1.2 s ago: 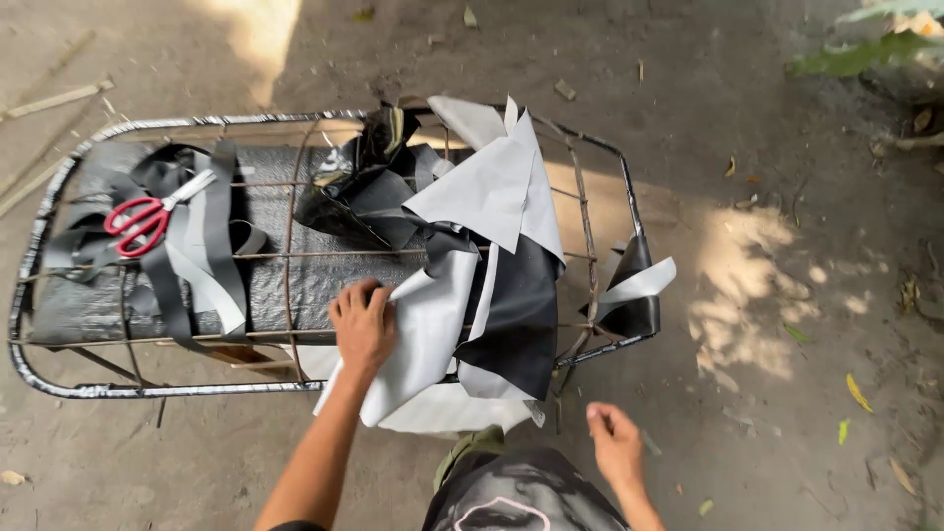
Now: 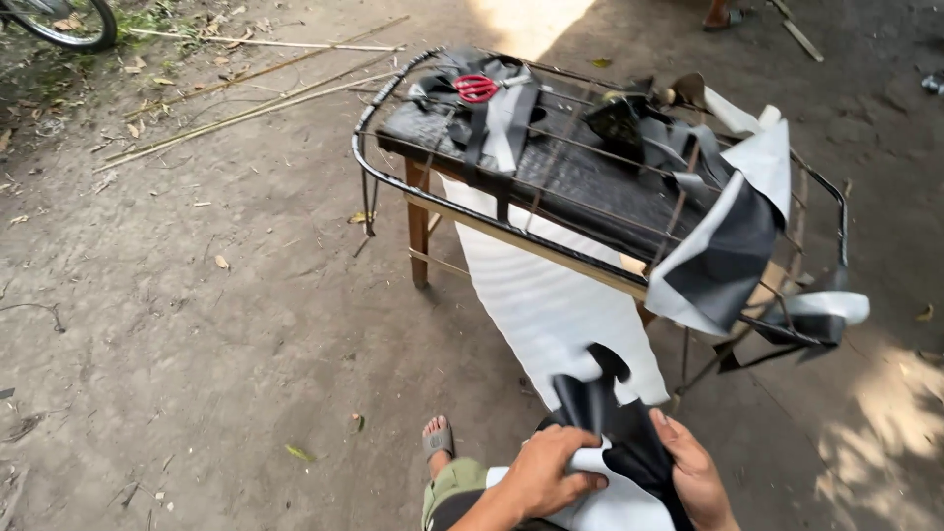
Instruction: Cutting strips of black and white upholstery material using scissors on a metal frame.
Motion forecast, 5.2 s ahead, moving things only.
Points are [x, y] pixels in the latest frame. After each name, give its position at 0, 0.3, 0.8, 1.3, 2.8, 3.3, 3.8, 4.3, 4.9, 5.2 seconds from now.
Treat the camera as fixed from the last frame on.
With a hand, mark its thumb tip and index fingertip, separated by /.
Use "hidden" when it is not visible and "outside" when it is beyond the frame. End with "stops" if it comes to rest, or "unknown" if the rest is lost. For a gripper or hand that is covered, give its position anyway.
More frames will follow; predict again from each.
large black upholstery sheet with white backing: [612, 457] [558, 324] [580, 214] [674, 121] [642, 112] [634, 118] [633, 124] [604, 120] [606, 151] [601, 164]
left hand: [600, 484]/[598, 444] [445, 376]/[450, 367] [480, 266]/[466, 282] [580, 122]/[557, 136] [561, 161]/[567, 143] [546, 142]/[557, 132] [562, 130]/[541, 134] [531, 95]/[519, 104] [510, 122]/[505, 107] [518, 123]/[515, 114]
right hand: [661, 412]/[642, 427] [670, 301]/[657, 277] [750, 146]/[742, 148] [831, 17]/[827, 49] [573, 104]/[616, 101] [570, 113]/[587, 116] [648, 100]/[637, 115] [659, 98]/[651, 116] [560, 216]/[579, 242] [526, 228]/[534, 239]

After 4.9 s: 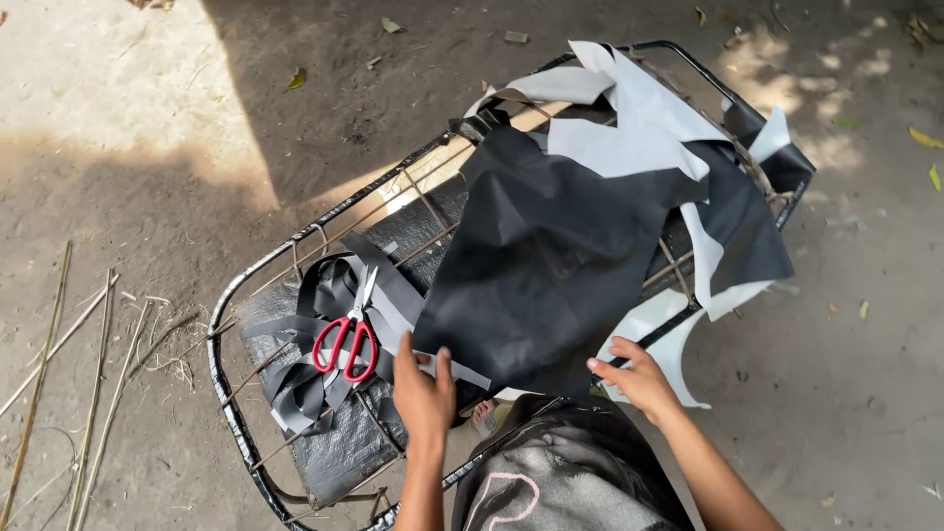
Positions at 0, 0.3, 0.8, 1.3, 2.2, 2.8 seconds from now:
large black upholstery sheet with white backing: [546, 258] [550, 269] [537, 258] [504, 252] [404, 295] [407, 296]
left hand: [446, 353]/[411, 337] [445, 335]/[426, 328] [418, 312]/[414, 321] [367, 300]/[360, 321] [333, 411]/[330, 390] [344, 413]/[342, 373]
right hand: [594, 363]/[613, 344] [566, 394]/[582, 390] [579, 385]/[596, 401] [565, 369]/[589, 382] [491, 343]/[497, 351] [499, 344]/[512, 299]

